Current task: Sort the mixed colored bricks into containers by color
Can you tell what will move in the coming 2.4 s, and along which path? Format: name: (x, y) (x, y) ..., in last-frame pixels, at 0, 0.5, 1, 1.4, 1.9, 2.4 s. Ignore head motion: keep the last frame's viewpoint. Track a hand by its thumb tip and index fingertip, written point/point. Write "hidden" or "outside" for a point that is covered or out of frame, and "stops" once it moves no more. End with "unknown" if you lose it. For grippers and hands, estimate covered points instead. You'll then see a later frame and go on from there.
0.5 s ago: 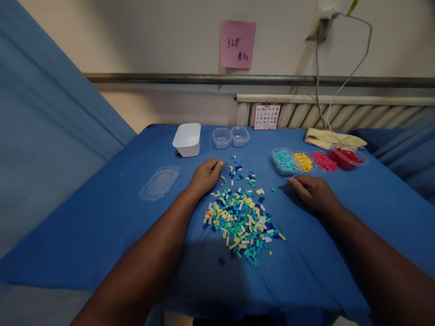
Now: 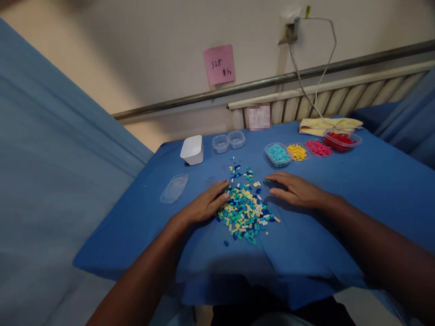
pile of mixed colored bricks: (245, 211) (241, 210) (240, 202) (236, 186) (237, 189) (233, 179)
left hand: (230, 196)/(231, 183) (223, 239)/(216, 198) (245, 229)/(243, 194) (237, 185)/(236, 171) (241, 169)/(241, 162) (264, 191)/(268, 184)
right hand: (271, 193)/(264, 182) (269, 241)/(261, 200) (246, 225)/(236, 200) (237, 184)/(233, 174) (239, 178)/(229, 166) (278, 162)/(277, 157)

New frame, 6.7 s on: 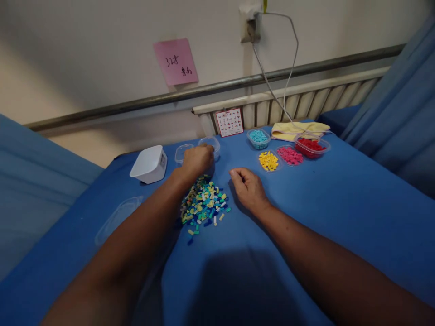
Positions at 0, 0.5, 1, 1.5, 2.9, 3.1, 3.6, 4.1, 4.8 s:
pile of mixed colored bricks: (203, 203) (203, 203) (212, 201) (212, 204) (205, 208) stops
empty clear plastic container: (211, 148) (240, 175) (239, 173) (233, 178) (233, 178) (233, 178) (233, 178) (235, 180) (209, 161)
clear plastic lid: (118, 218) (118, 218) (118, 218) (118, 218) (118, 218) (118, 218) (118, 218) (119, 224) (120, 231)
left hand: (210, 155)/(211, 153) (206, 171)/(209, 165) (221, 208)/(222, 191) (214, 206)/(210, 187) (199, 207)/(201, 208) (201, 209)/(204, 208) (206, 216)/(209, 214) (138, 199)/(137, 194) (108, 227)/(110, 219)
right hand: (232, 172)/(229, 177) (238, 179)/(237, 175) (248, 186)/(241, 181) (240, 193)/(239, 187) (230, 207)/(222, 203) (231, 210)/(218, 205) (223, 214)/(219, 211) (243, 195)/(243, 186) (212, 169)/(213, 160)

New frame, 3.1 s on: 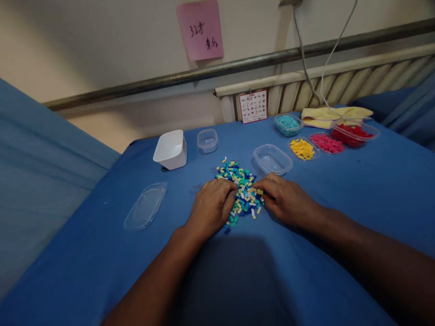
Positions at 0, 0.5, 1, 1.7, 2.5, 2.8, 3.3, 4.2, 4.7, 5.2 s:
empty clear plastic container: (272, 160) (272, 160) (270, 164) (236, 144) (235, 138) stops
clear plastic lid: (145, 206) (145, 206) (146, 209) (146, 214) (276, 163) (279, 158) (275, 162) stops
small pale yellow brick: hidden hidden hidden hidden hidden hidden hidden hidden (258, 204) (273, 182)
left hand: (236, 193)/(238, 192) (242, 200)/(244, 199) (165, 180)/(163, 175) (136, 208)/(135, 200) (237, 183)/(235, 171) (211, 177)/(211, 168) (213, 180)/(217, 174) (230, 208)/(232, 208) (230, 202)/(236, 196) (239, 211)/(243, 206)
right hand: (266, 196)/(251, 190) (259, 200)/(252, 197) (279, 181)/(276, 172) (240, 152)/(238, 144) (277, 163)/(278, 147) (277, 168)/(277, 150) (271, 179)/(262, 172) (255, 211)/(250, 210) (264, 205)/(258, 204) (265, 206)/(265, 207)

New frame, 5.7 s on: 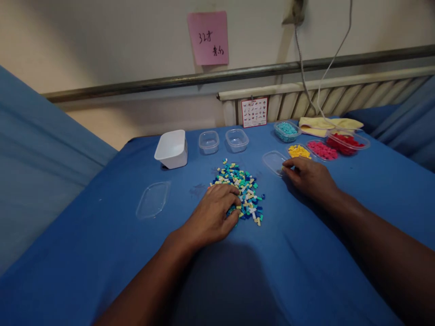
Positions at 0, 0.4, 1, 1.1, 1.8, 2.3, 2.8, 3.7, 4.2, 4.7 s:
small pale yellow bricks: hidden hidden (247, 196) (250, 200) (273, 174) (286, 165) (282, 167) (283, 171) stops
small pale yellow bricks: hidden hidden hidden hidden hidden hidden hidden (253, 196) (254, 199) (286, 161)
left hand: (239, 211)/(242, 209) (242, 211)/(241, 217) (250, 197)/(244, 196) (255, 201)/(249, 199) (238, 204)/(241, 202) (242, 218)/(240, 214) (240, 218)/(241, 216) (254, 199)/(249, 198) (255, 199)/(251, 204) (230, 197)/(233, 199)
right hand: (286, 168)/(283, 166) (287, 174)/(285, 172) (261, 201)/(253, 190) (255, 209)/(248, 199) (277, 178)/(274, 176) (288, 165)/(286, 162) (285, 167)/(281, 165) (259, 206)/(255, 200) (258, 206)/(253, 208) (290, 163)/(286, 161)

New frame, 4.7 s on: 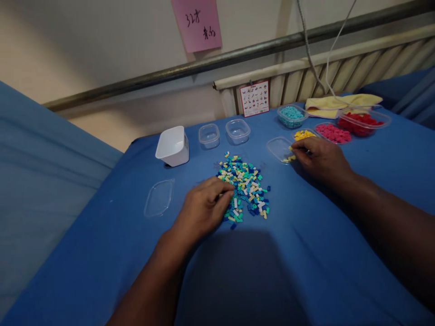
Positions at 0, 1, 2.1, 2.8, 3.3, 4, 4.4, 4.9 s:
small pale yellow bricks: (291, 149) (282, 156) stops
small pale yellow bricks: hidden hidden (253, 201) (259, 195) (258, 199) (255, 192) (253, 195) (262, 185)
left hand: (232, 192)/(235, 193) (227, 204)/(232, 201) (252, 202)/(247, 192) (226, 210)/(231, 209) (236, 205)/(236, 206) (256, 197)/(249, 195) (260, 197)/(253, 194) (254, 193)/(252, 190)
right hand: (295, 151)/(291, 149) (264, 212)/(253, 213) (259, 204)/(256, 203) (261, 199)/(259, 198) (262, 202)/(257, 202) (258, 199)/(253, 193) (258, 199)/(255, 198) (266, 184)/(264, 185)

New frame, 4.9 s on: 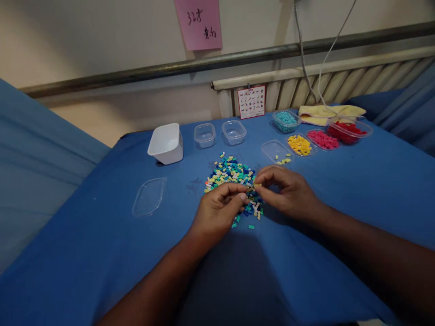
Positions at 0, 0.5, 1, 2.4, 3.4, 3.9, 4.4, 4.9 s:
small pale yellow bricks: (257, 186) (276, 152) stops
small pale yellow bricks: hidden hidden hidden (245, 198) (249, 197) (249, 196) (283, 153) hidden
left hand: (248, 194)/(247, 190) (214, 207)/(220, 207) (223, 207)/(230, 203) (249, 204)/(250, 197) (252, 203)/(250, 198) (250, 199)/(249, 195) (206, 194)/(208, 196) (209, 208)/(213, 207)
right hand: (260, 185)/(259, 186) (284, 155)/(280, 155) (268, 179)/(262, 181) (252, 210)/(246, 207) (254, 200)/(250, 200) (254, 198)/(249, 198) (286, 153)/(282, 152) (275, 169)/(269, 167)

